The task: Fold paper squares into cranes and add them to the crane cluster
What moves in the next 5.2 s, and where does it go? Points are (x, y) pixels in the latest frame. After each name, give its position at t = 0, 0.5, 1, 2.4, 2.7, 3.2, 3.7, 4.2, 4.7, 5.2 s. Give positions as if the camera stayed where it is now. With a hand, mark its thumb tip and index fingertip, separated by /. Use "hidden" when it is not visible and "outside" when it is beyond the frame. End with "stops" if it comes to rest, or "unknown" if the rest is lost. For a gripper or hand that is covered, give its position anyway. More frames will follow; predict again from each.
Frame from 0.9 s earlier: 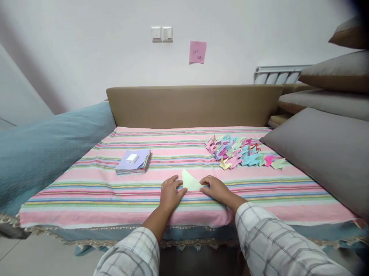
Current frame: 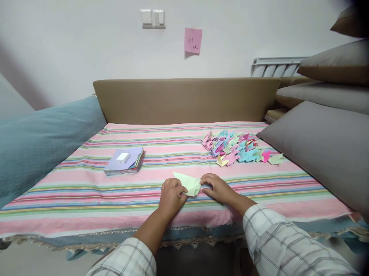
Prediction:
pale green paper square: (189, 184) (190, 185) (193, 177) (199, 186) (195, 186) (192, 184) (189, 181) (188, 180) (190, 180) (191, 177)
left hand: (185, 194)/(187, 192) (189, 196)/(190, 195) (189, 186)/(189, 192) (192, 185)/(190, 180) (192, 185)/(190, 180) (182, 184)/(177, 180) (178, 182)/(176, 176) (176, 184)/(174, 173) (181, 191)/(182, 185) (184, 191)/(184, 185)
right hand: (204, 189)/(200, 184) (205, 190)/(197, 184) (201, 184)/(200, 179) (193, 185)/(196, 180) (196, 180)/(199, 177) (205, 174)/(207, 170) (196, 187)/(192, 183) (193, 191)/(189, 184) (192, 191)/(188, 183) (192, 187)/(189, 179)

